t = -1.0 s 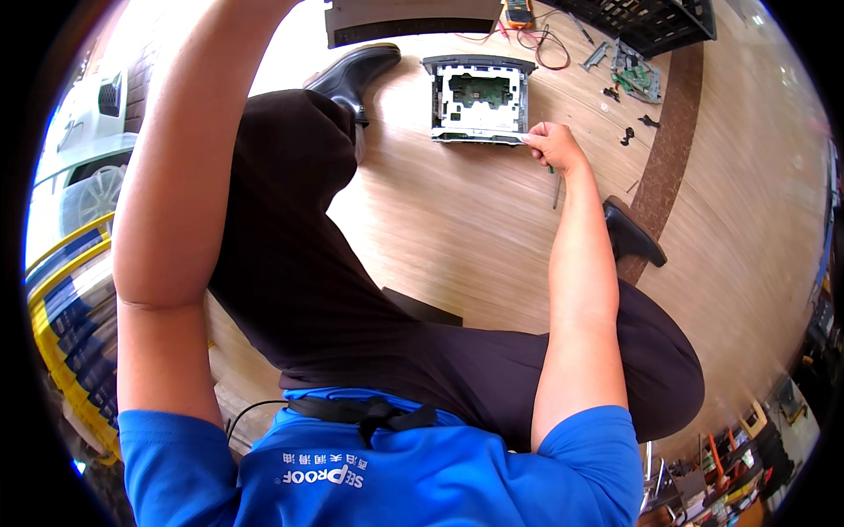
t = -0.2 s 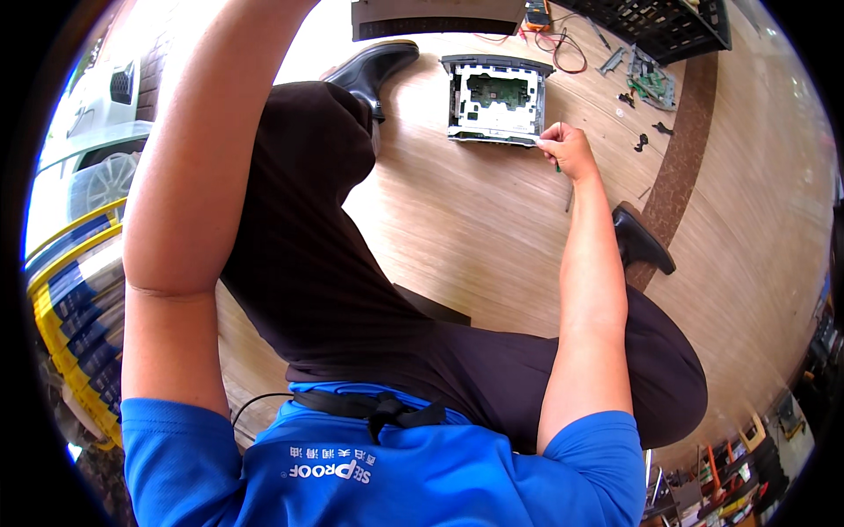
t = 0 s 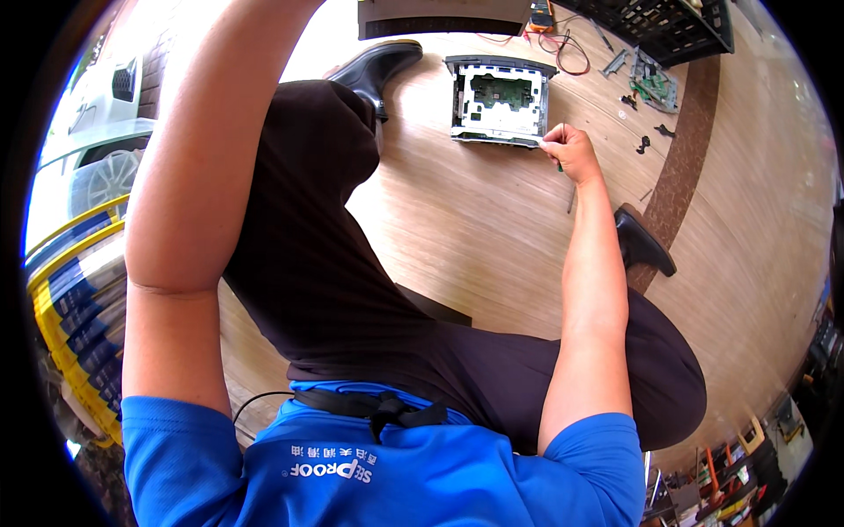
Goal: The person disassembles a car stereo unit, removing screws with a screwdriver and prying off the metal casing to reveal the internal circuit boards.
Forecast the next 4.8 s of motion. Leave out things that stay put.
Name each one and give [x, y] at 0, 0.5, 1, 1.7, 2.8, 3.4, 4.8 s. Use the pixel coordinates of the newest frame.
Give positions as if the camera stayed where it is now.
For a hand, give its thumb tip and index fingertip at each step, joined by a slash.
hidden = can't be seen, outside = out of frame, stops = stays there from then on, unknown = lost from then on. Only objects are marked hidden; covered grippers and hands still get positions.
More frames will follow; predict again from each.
gray metal stereo cover with black edge: [443, 9] [441, 10] [441, 10] [442, 14] [438, 15] [462, 28] [492, 103]
green-handled screwdriver: [561, 157] [560, 152] [555, 149] [558, 156] [570, 153] [545, 111] hidden
left hand: outside outside outside outside outside outside [463, 116]/[444, 105]
right hand: [541, 143]/[546, 142] [540, 137]/[544, 137] [536, 137]/[545, 133] [533, 136]/[544, 137] [561, 118]/[556, 123] [525, 80]/[517, 77] [528, 132]/[538, 127]

